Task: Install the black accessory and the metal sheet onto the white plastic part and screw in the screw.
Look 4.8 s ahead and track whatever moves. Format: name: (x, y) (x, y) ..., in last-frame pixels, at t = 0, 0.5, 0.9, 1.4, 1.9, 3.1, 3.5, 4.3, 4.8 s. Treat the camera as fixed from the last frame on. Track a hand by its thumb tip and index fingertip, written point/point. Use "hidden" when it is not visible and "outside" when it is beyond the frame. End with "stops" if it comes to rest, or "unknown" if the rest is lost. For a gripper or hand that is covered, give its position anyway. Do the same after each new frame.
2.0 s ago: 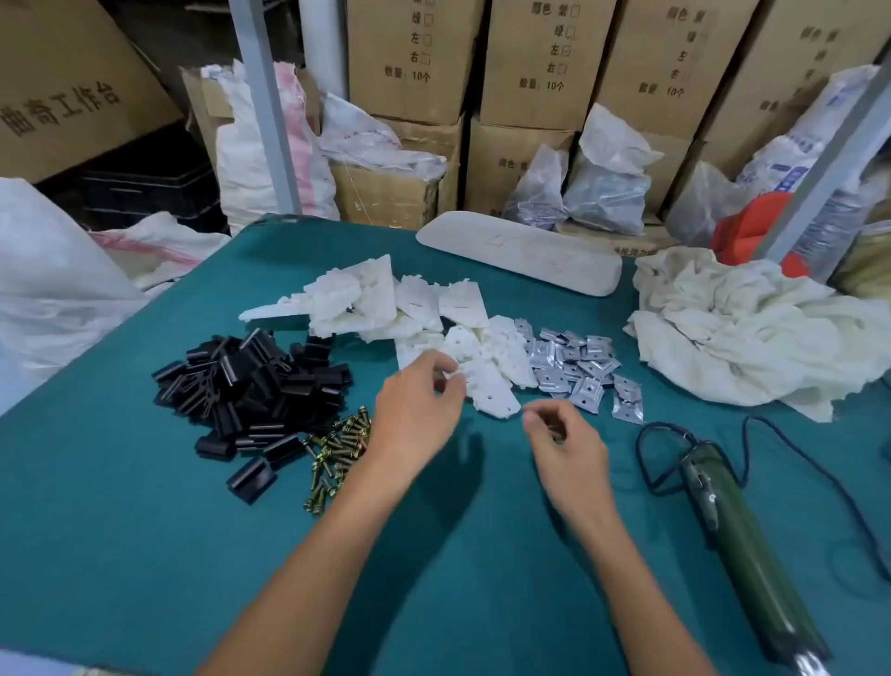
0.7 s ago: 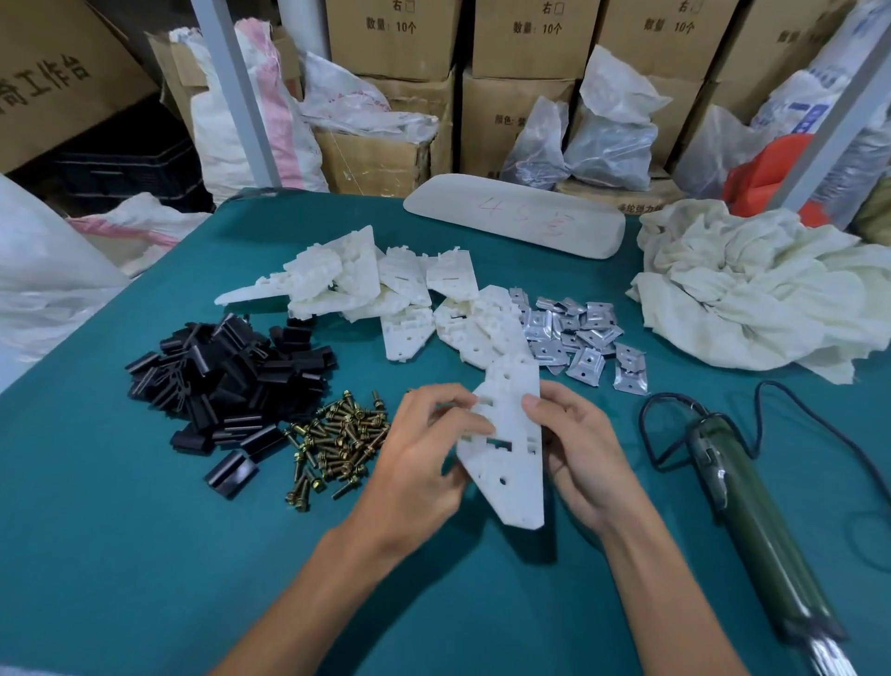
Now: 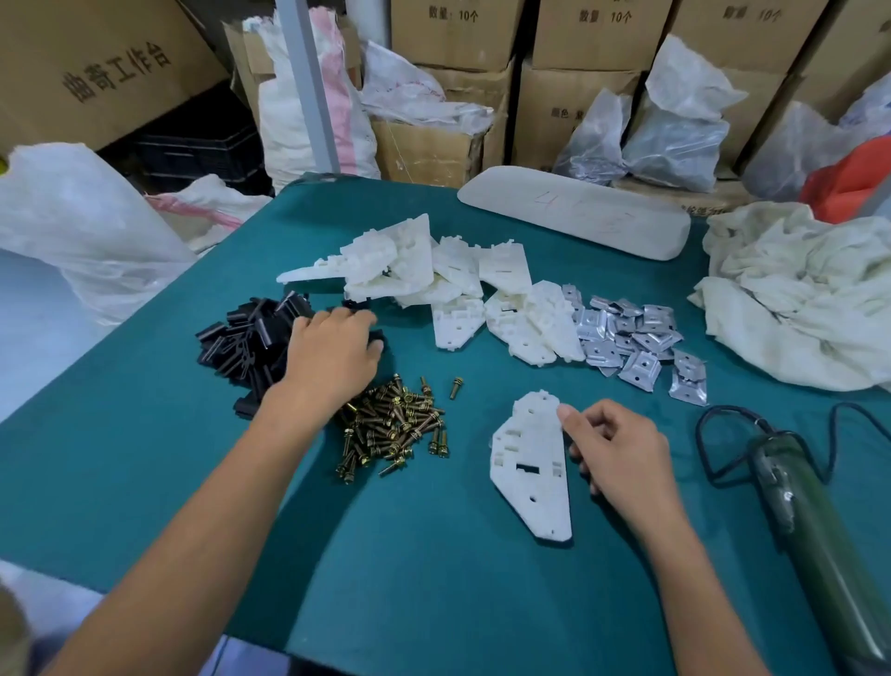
white plastic plate: (533, 464) (540, 444) (540, 444) (540, 444) (554, 426) (559, 434) (551, 436) (530, 458) (536, 432)
black plastic clip: hidden (426, 318) (573, 405) (588, 403) (591, 396) (572, 397) (563, 395) (557, 384) (553, 378)
black plastic clip: hidden hidden (511, 384) (481, 370) (458, 363) (458, 363) (458, 363) (453, 368) (600, 442)
left hand: (375, 332)/(368, 320) (440, 324)/(429, 300) (534, 400)/(525, 363) (480, 376)/(491, 354) (541, 406)/(488, 394) (560, 416)/(544, 370) (559, 410)/(542, 371) (547, 413)/(538, 379) (543, 390)/(524, 356)
right hand: (563, 407)/(576, 439) (575, 392)/(577, 416) (586, 401)/(575, 383) (588, 391)/(590, 381) (595, 395)/(587, 379) (579, 391)/(577, 377) (568, 385)/(573, 371) (470, 360)/(479, 358) (587, 457)/(613, 461)

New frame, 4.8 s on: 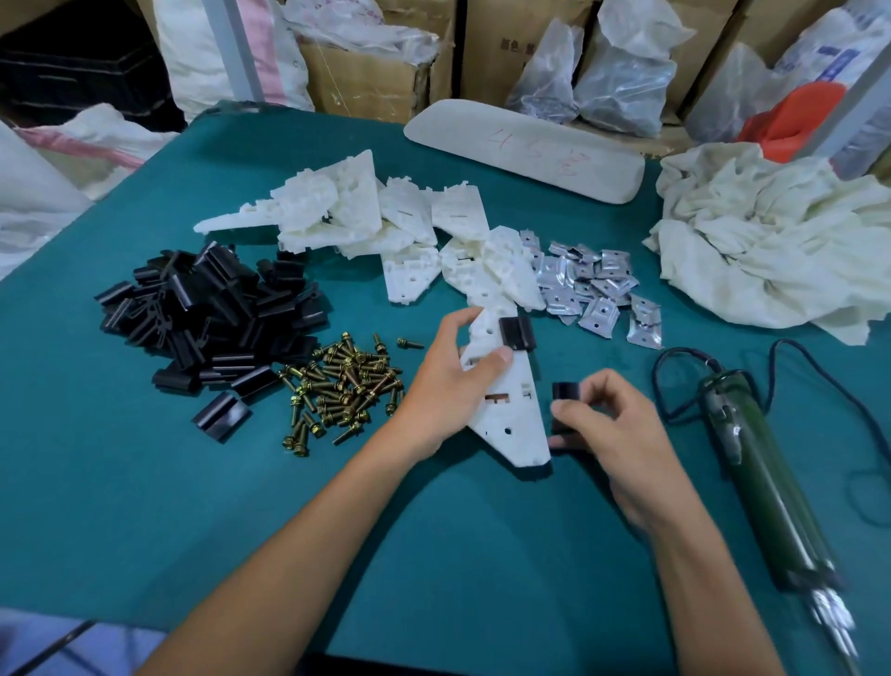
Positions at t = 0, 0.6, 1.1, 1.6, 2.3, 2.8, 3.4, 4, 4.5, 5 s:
white plastic plate: (504, 390) (505, 387) (500, 387) (503, 386) (499, 386) (532, 412) (530, 415) (530, 415) (530, 415) (527, 422)
black plastic clip: (517, 332) (508, 326) (505, 329) (504, 325) (501, 326) (555, 365) stops
black plastic clip: (565, 394) (544, 419) (531, 424) (543, 422) (524, 425) (569, 445) (562, 454) (562, 454) (562, 454) (560, 462)
small metal sheet: hidden hidden hidden hidden hidden hidden (523, 284) (517, 301) (525, 350) (537, 358)
bunch of white plastic plates: (491, 266) (491, 266) (491, 266) (491, 266) (491, 266) (512, 261) (451, 254) (460, 252) stops
left hand: (507, 344)/(485, 309) (503, 342)/(482, 310) (497, 343)/(475, 305) (495, 348)/(474, 307) (493, 344)/(469, 307) (522, 289)/(506, 269) (470, 309)/(450, 267) (503, 309)/(518, 262) (528, 367)/(529, 292) (537, 381)/(546, 301)
right hand: (552, 410)/(579, 413) (545, 415)/(531, 408) (529, 421)/(536, 407) (544, 415)/(528, 406) (527, 419)/(532, 403) (557, 392)/(583, 381) (548, 398)/(570, 381) (556, 390)/(574, 379) (590, 368)/(561, 356) (565, 366)/(559, 350)

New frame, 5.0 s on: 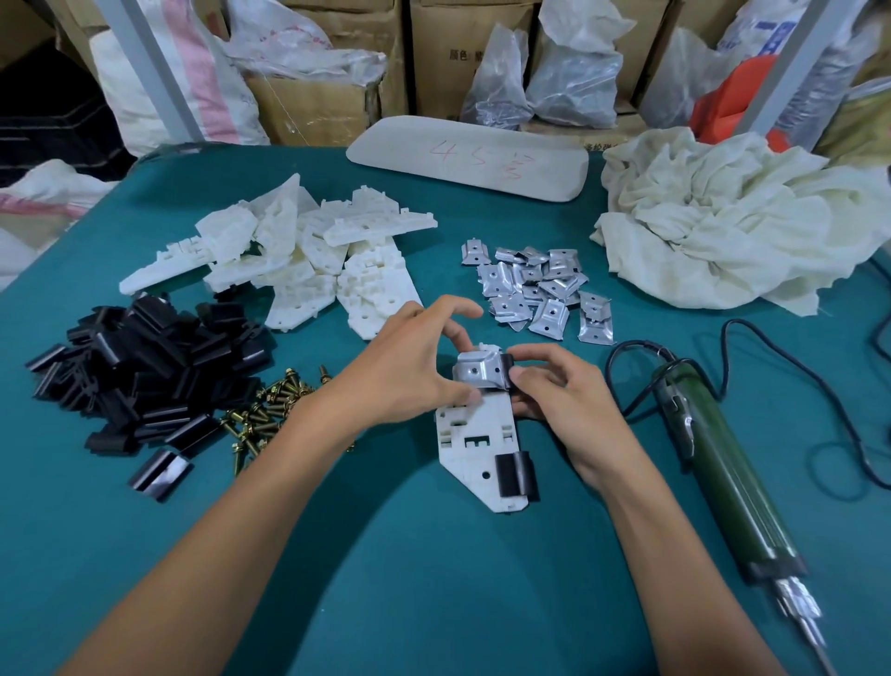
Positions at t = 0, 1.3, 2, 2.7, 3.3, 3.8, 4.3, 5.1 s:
white plastic plate: (479, 436) (469, 425) (486, 428) (486, 444) (486, 444) (477, 389) (481, 378) (479, 376)
black plastic clip: (507, 369) (508, 360) (520, 359) (526, 390) (526, 390) (504, 340) (505, 339) (493, 343)
black plastic clip: (515, 474) (499, 473) (524, 477) (521, 485) (521, 485) (497, 415) (511, 415) (511, 409)
small metal sheet: (480, 369) (484, 362) (489, 366) (497, 383) (497, 383) (478, 336) (486, 337) (476, 343)
small metal sheet: hidden hidden hidden (493, 300) (433, 349) (451, 378) (475, 409) (480, 406)
left hand: (482, 393)/(481, 311) (475, 372)/(471, 398) (461, 357)/(467, 398) (489, 315)/(496, 251) (431, 361)/(425, 291) (441, 396)/(439, 299) (465, 424)/(482, 322) (481, 424)/(495, 324)
right hand: (513, 373)/(505, 358) (507, 362)/(502, 344) (506, 361)/(518, 346) (543, 347)/(538, 350) (522, 454)/(527, 423) (509, 439)/(507, 372) (517, 408)/(508, 399) (514, 404)/(508, 398)

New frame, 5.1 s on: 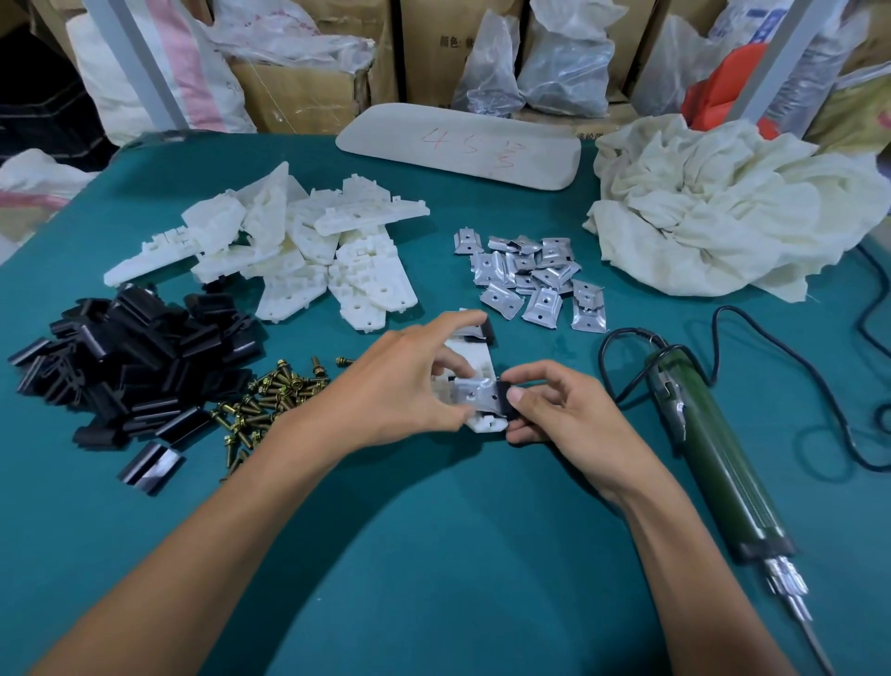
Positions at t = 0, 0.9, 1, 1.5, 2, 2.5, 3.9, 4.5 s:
white plastic plate: (473, 365) (466, 336) (465, 337) (460, 337) (462, 333) (462, 333) (464, 346) (475, 407)
black plastic clip: (487, 332) (500, 282) (498, 283) (492, 283) (495, 279) (493, 285) (478, 302) (419, 445)
black plastic clip: (505, 397) (513, 372) (510, 371) (508, 371) (510, 369) (508, 365) (519, 362) (523, 435)
small metal sheet: (471, 332) (472, 278) (471, 279) (465, 281) (467, 275) (465, 281) (453, 298) hidden
small metal sheet: (475, 394) (485, 377) (483, 378) (481, 384) (481, 381) (477, 376) (484, 362) hidden
left hand: (476, 413)/(490, 312) (474, 386)/(455, 325) (468, 392)/(450, 326) (471, 396)/(447, 334) (469, 393)/(446, 331) (454, 372)/(446, 329) (450, 390)/(444, 324) (461, 354)/(460, 364)
right hand: (509, 392)/(503, 386) (502, 380)/(510, 361) (501, 381)/(508, 363) (504, 382)/(508, 364) (500, 380)/(506, 360) (501, 380)/(500, 357) (527, 384)/(502, 343) (531, 347)/(516, 335)

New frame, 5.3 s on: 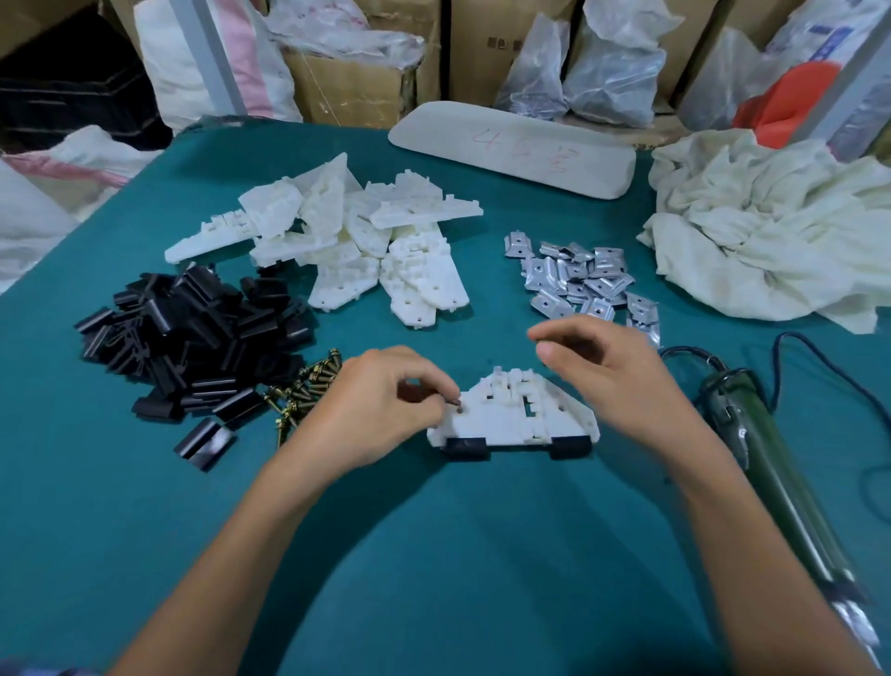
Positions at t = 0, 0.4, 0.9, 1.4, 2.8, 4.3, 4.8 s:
green electric screwdriver: (780, 478) (780, 478) (780, 478) (780, 478) (780, 478) (796, 555) (844, 477)
left hand: (441, 405)/(462, 397) (454, 409)/(469, 404) (465, 415)/(479, 409) (467, 416)/(485, 387) (471, 412)/(472, 371) (694, 411)/(700, 355) (567, 407)/(534, 346)
right hand: (540, 349)/(529, 340) (575, 397)/(566, 385) (568, 404)/(558, 390) (562, 417)/(561, 394) (563, 416)/(561, 402) outside (880, 464)/(763, 418)

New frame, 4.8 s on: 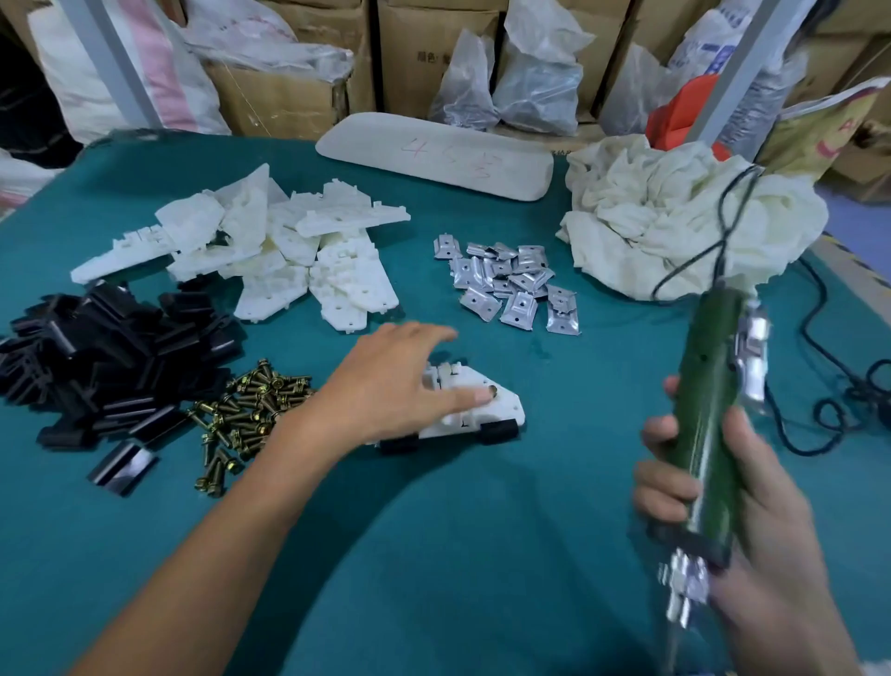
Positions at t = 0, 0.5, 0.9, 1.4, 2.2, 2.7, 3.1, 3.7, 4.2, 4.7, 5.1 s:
white plastic plate: (459, 404) (466, 401) (466, 399) (465, 400) (463, 399) (464, 399) (468, 398) (463, 429) (470, 394) stops
black plastic clip: (398, 445) hidden hidden hidden hidden hidden hidden (502, 415) (484, 361) stops
brass screw: hidden hidden hidden hidden hidden hidden hidden (493, 439) (496, 379) stops
green electric screwdriver: (710, 425) (681, 219) (648, 211) (594, 202) (595, 207) (592, 206) (631, 183) (669, 190) (645, 188) (619, 195) (604, 200)
left hand: (487, 392)/(460, 339) (482, 435)/(460, 352) (482, 436)/(459, 349) (483, 436)/(460, 350) (482, 437)/(460, 350) (481, 436)/(460, 351) (477, 434)/(469, 351) (471, 474)/(478, 382) (494, 417)/(459, 360) stops
right hand: (727, 407)/(648, 382) (668, 186)/(614, 229) (569, 206)/(577, 239) (503, 235)/(511, 239) (511, 251)/(521, 273) (508, 250)/(523, 269) (550, 191)/(559, 237) (574, 205)/(580, 247) (546, 215)/(550, 244) (524, 228)/(536, 259) (517, 238)/(533, 255)

